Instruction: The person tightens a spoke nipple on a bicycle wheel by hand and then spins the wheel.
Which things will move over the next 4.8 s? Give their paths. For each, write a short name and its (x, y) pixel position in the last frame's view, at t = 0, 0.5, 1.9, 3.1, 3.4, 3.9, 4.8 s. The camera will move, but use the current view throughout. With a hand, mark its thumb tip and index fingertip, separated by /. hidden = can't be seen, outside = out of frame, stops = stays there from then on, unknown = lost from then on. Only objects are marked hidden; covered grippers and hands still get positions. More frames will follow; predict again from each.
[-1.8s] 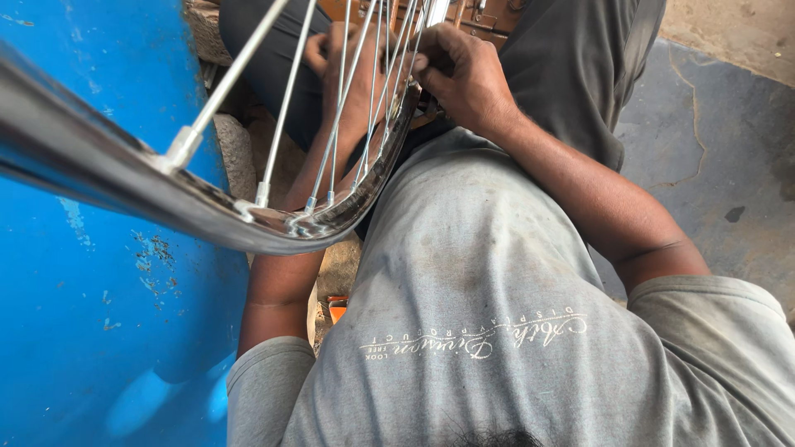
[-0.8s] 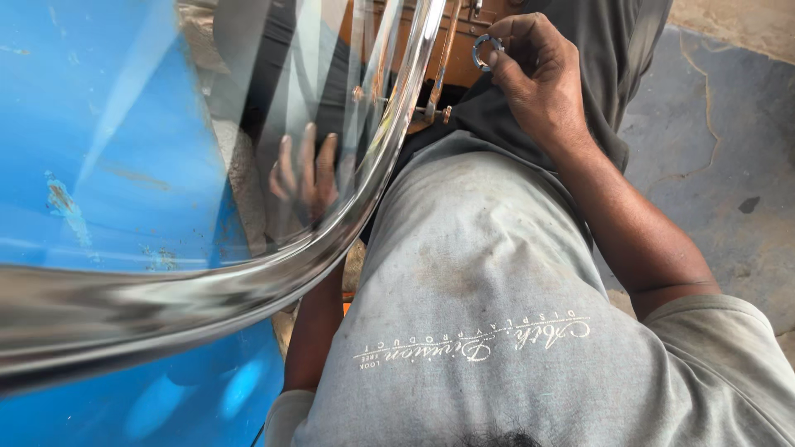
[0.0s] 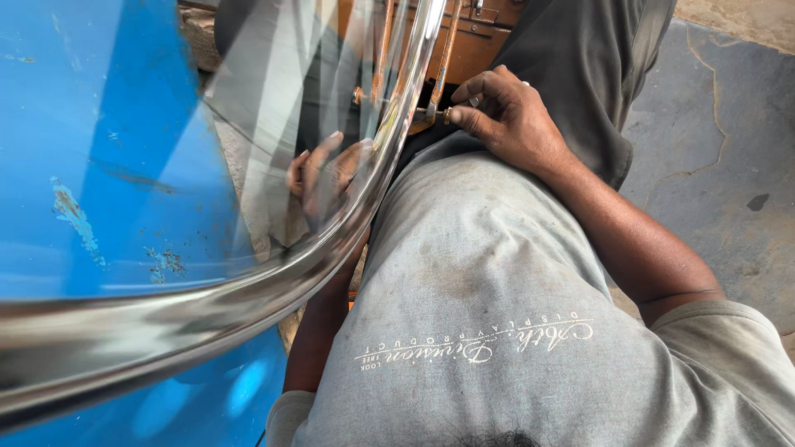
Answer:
chrome spoked bicycle wheel: (311, 263) (310, 264) (310, 229) (304, 231) (304, 230) (302, 233) (303, 248)
ring-shaped metal spoke wrench: (477, 101) hidden (406, 76) (395, 117) (398, 121) (393, 117) (436, 63)
left hand: (380, 172)/(370, 152) (358, 176)/(351, 151) (398, 71)/(386, 64) (398, 105)/(381, 102) (406, 111)/(367, 105) (391, 97)/(380, 93) (367, 123)/(372, 138)
right hand: (450, 119)/(459, 105) (450, 125)/(461, 107) (403, 89)/(412, 77) (390, 130)/(391, 109) (402, 111)/(388, 85) (386, 130)/(396, 107) (442, 57)/(436, 45)

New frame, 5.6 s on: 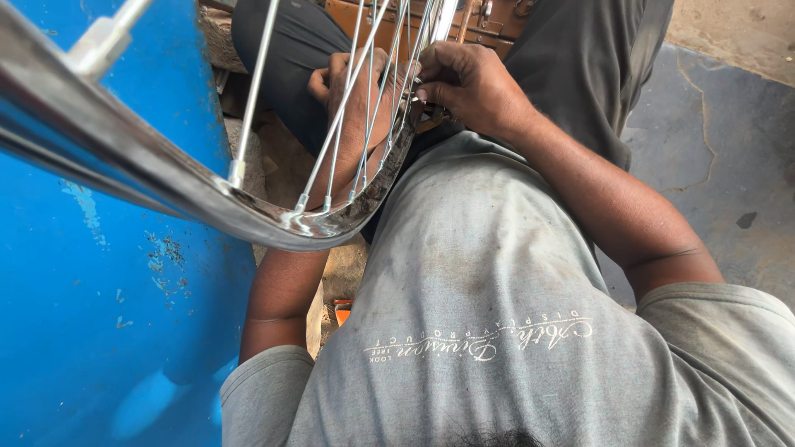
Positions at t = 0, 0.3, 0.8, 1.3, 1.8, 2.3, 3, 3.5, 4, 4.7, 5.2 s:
chrome spoked bicycle wheel: (311, 231) (312, 226) (309, 226) (310, 246) (310, 252) (312, 252) (314, 255) (314, 253) (320, 241) (317, 229) (317, 227)
ring-shaped metal spoke wrench: (416, 84) (413, 79) (482, 57) (495, 77) (488, 86) (491, 88) hidden hidden (478, 76) (422, 78) (432, 57)
left hand: (412, 77)/(386, 69) (410, 74)/(390, 72) (288, 181)/(299, 169) (366, 163)/(350, 140) (379, 167)/(363, 143) (378, 165)/(371, 141) (379, 170)/(365, 145) (386, 161)/(381, 144) (345, 215)/(345, 195) (421, 77)/(401, 65) (420, 82)/(390, 76)
right hand: (422, 93)/(421, 79) (412, 74)/(410, 67) (478, 56)/(478, 44) (495, 74)/(494, 62) (486, 85)/(485, 75) (479, 91)/(478, 82) (479, 90)/(479, 81) (481, 91)/(480, 82) (474, 82)/(475, 61) (419, 93)/(427, 76) (435, 68)/(430, 41)

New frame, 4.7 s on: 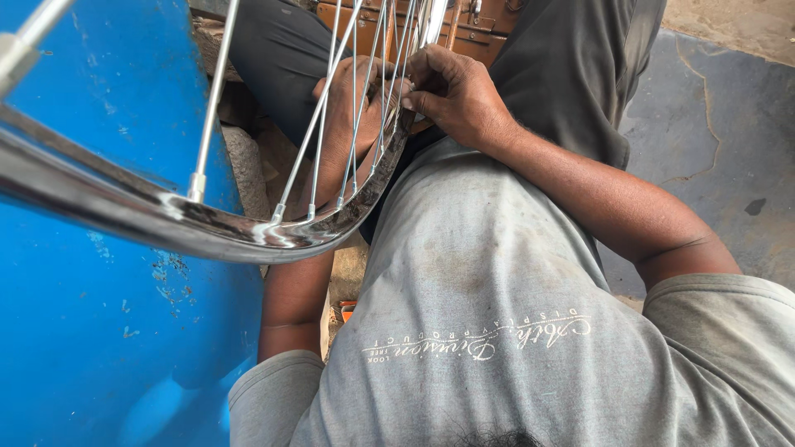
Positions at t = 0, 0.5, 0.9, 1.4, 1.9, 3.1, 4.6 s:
chrome spoked bicycle wheel: (311, 238) (310, 236) (309, 242) (308, 243) (309, 246) (300, 230) (306, 264)
ring-shaped metal spoke wrench: (407, 84) (415, 64) (418, 74) (403, 84) (430, 59) (399, 79) (468, 73)
left hand: (407, 83)/(388, 72) (406, 88)/(377, 83) (390, 93)/(383, 98) (399, 80)/(375, 92) (394, 99)/(382, 96) (282, 101)/(305, 70) (370, 164)/(356, 141)
right hand: (404, 100)/(412, 83) (419, 75)/(412, 48) (419, 79)/(421, 56) (400, 82)/(398, 73) (434, 62)/(433, 39) (397, 76)/(390, 65) (469, 57)/(471, 57)

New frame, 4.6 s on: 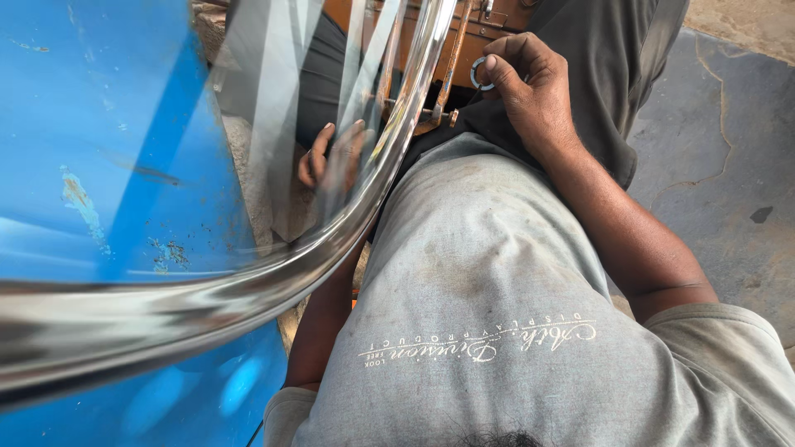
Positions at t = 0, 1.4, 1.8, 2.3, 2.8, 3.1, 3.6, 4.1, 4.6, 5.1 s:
chrome spoked bicycle wheel: (311, 261) (311, 271) (312, 255) (313, 255) (310, 262) (309, 258) (310, 255) (311, 247) (307, 243) (305, 244)
ring-shaped metal spoke wrench: (483, 73) hidden (478, 107) (481, 105) (485, 96) (484, 95) (485, 96) (454, 78) (415, 81) (424, 80)
left hand: (378, 162)/(364, 137) (372, 134)/(349, 99) (374, 102)/(364, 80) (369, 110)/(356, 80) (387, 153)/(382, 131) (389, 156)/(384, 130) (389, 156)/(382, 143) (370, 183)/(361, 181) (357, 124)/(382, 65) (364, 119)/(381, 72)
right hand: (485, 57)/(487, 57) (457, 123)/(463, 110) (457, 125)/(464, 102) (456, 126)/(462, 103) (462, 114)/(468, 91) (465, 108)/(470, 92) (466, 107)/(471, 92) (461, 84)/(456, 59) (419, 85)/(425, 65) (423, 104)/(408, 78)

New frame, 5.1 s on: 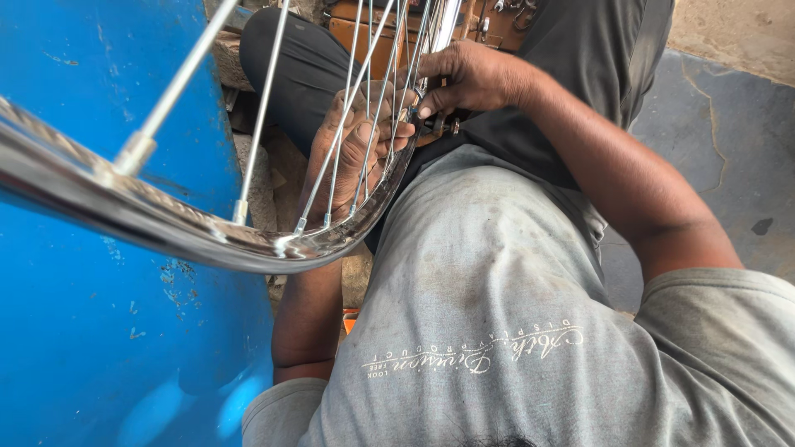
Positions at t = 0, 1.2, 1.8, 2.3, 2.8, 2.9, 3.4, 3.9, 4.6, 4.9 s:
chrome spoked bicycle wheel: (311, 251) (308, 251) (309, 244) (317, 238) (314, 240) (313, 236) (312, 235) (312, 233) (305, 249) (305, 258)
ring-shaped metal spoke wrench: (421, 92) (431, 112) (405, 125) (404, 123) (419, 145) (398, 142) (387, 145) (395, 138) (465, 94) (485, 72)
left hand: (364, 128)/(380, 85) (359, 123)/(370, 86) (378, 124)/(380, 91) (387, 118)/(384, 86) (345, 120)/(357, 87) (338, 118)/(352, 85) (323, 106)/(347, 88) (338, 108)/(357, 92) (294, 150)/(309, 123) (335, 217)/(327, 193)
right hand: (421, 114)/(406, 91) (436, 96)/(428, 93) (409, 120)/(406, 109) (391, 130)/(415, 118) (417, 131)/(406, 126) (399, 132)/(391, 126) (404, 152)/(372, 125) (393, 162)/(383, 133) (453, 87)/(446, 73) (502, 85)/(499, 43)

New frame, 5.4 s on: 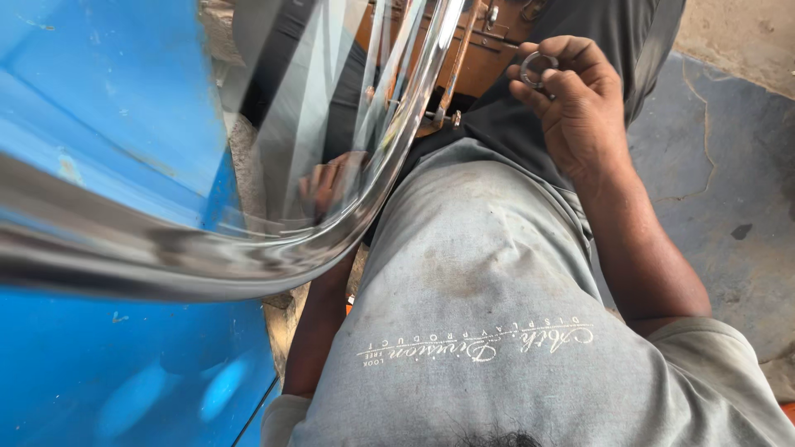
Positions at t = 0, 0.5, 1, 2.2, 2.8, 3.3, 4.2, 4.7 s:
chrome spoked bicycle wheel: (311, 253) (312, 265) (314, 267) (313, 255) (320, 245) (318, 237) stops
ring-shaped metal spoke wrench: (538, 71) (523, 84) hidden (497, 100) (493, 97) (440, 82) (423, 88) (406, 135)
left hand: (368, 186)/(354, 158) (368, 181)/(355, 146) (369, 99)/(344, 66) (377, 148)/(382, 124) (373, 185)/(350, 184) (344, 174)/(329, 130) (409, 74)/(415, 37) (384, 81)/(391, 42)
right hand: (548, 74)/(547, 51) (532, 75)/(527, 65) (487, 98)/(479, 98) (475, 108)/(479, 91) (495, 92)/(488, 79) (447, 77)/(442, 61) (417, 102)/(432, 84) (404, 138)/(397, 132)

